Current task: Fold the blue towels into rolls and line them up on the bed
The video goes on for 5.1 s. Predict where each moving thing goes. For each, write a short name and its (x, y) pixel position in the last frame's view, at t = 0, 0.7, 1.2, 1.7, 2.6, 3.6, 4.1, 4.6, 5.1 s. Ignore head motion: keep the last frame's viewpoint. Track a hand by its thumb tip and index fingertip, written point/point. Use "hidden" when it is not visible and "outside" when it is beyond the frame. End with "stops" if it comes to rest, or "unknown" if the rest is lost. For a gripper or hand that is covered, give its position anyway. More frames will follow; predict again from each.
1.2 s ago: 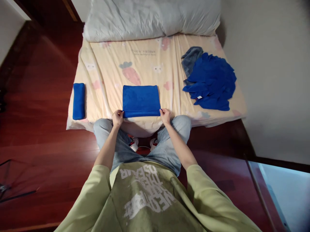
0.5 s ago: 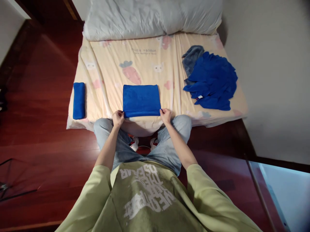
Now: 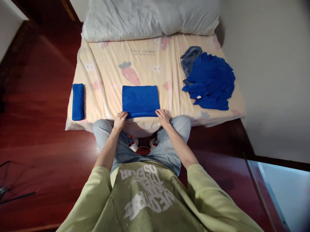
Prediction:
left hand: (125, 117)/(129, 114) (124, 118)/(129, 114) (121, 120)/(126, 116) (122, 115)/(122, 113) (123, 115)/(122, 114) (123, 115)/(123, 114) (124, 116)/(127, 116) stops

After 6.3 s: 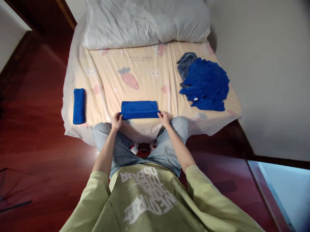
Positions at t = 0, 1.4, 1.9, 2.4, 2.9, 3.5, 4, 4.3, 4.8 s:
left hand: (122, 115)/(121, 114) (123, 116)/(122, 115) (125, 121)/(128, 114) (121, 124)/(126, 120) (120, 117)/(121, 115) (120, 113)/(120, 111) (121, 114)/(122, 113) (122, 116)/(124, 114) (123, 119)/(126, 114)
right hand: (158, 112)/(157, 113) (158, 115)/(155, 114) (158, 119)/(153, 114) (159, 121)/(153, 117) (156, 114)/(156, 113) (156, 112)/(156, 113) (156, 113)/(157, 111) (156, 115)/(153, 114) (155, 117)/(154, 112)

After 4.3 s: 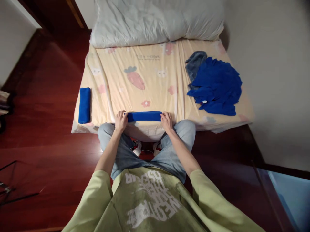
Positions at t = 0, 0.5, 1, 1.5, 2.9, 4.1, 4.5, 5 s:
blue towel: (144, 117) (145, 116) (137, 109) (94, 107) (91, 105) stops
blue towel: hidden hidden hidden hidden hidden (215, 70) (259, 47) (165, 91)
left hand: (127, 117)/(129, 115) (128, 119)/(130, 114) (120, 118)/(124, 116) (94, 126)/(98, 123) (115, 142)/(105, 134) (117, 140)/(105, 134) (116, 141)/(105, 135) (118, 135)/(121, 128)
right hand: (162, 117)/(159, 115) (161, 119)/(159, 113) (156, 103)/(152, 102) (94, 88)/(94, 90) (157, 101)/(154, 96) (222, 70)/(224, 64) outside (184, 59)/(175, 46)

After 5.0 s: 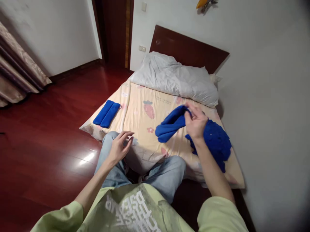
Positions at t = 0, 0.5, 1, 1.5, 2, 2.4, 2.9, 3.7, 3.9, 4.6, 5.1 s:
blue towel: (172, 122) (136, 153) (138, 141) (120, 147) (128, 137) (122, 138) (133, 134) (153, 121) (155, 125) (150, 133) (148, 131)
left hand: (132, 138)/(134, 135) (133, 139)/(135, 138) (118, 142)/(113, 145) (104, 131)/(103, 125) (89, 116)/(92, 115) (76, 115)/(81, 113) (72, 107)/(74, 106) (96, 89)/(91, 90) (104, 90)/(98, 91) (126, 107)/(125, 108) (128, 107)/(126, 107)
right hand: (187, 111)/(184, 104) (151, 131)/(143, 131) (166, 132)/(159, 129) (164, 138)/(162, 138) (174, 145)/(175, 145) (176, 150)/(174, 149) (196, 142)/(199, 143) (230, 136)/(229, 136) (231, 134)/(230, 135) (188, 128)/(188, 130) (184, 129)/(183, 129)

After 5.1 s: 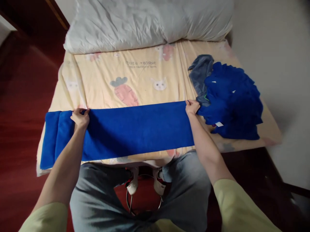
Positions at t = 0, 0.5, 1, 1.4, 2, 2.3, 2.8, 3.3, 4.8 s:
left hand: (89, 109)/(85, 111) (100, 116)/(94, 110) (100, 117)/(90, 111) (98, 139)/(89, 132) (95, 162)/(85, 155) (87, 169)/(84, 167) (97, 163)/(97, 157) (95, 165)/(99, 162) (141, 106)/(139, 105)
right hand: (187, 101)/(186, 102) (170, 108)/(173, 102) (178, 108)/(184, 103) (182, 125)/(186, 118) (193, 140)/(196, 133) (195, 144)/(200, 134) (159, 158)/(156, 151) (143, 155)/(142, 157) (145, 151)/(144, 158)

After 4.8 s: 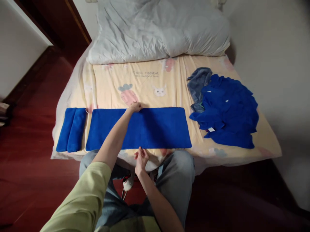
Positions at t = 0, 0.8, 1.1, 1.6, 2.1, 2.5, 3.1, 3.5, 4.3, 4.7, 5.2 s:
blue towel: (139, 128) (139, 128) (141, 127) (135, 118) (102, 135) (36, 187) hidden hidden hidden (131, 186) (124, 99)
left hand: (142, 108)/(141, 107) (141, 107)/(141, 104) (140, 99)/(140, 98) (93, 58)/(89, 59) unknown
right hand: (140, 145)/(139, 152) (141, 146)/(139, 153) (142, 149)/(141, 155) (200, 138)/(189, 130) unknown

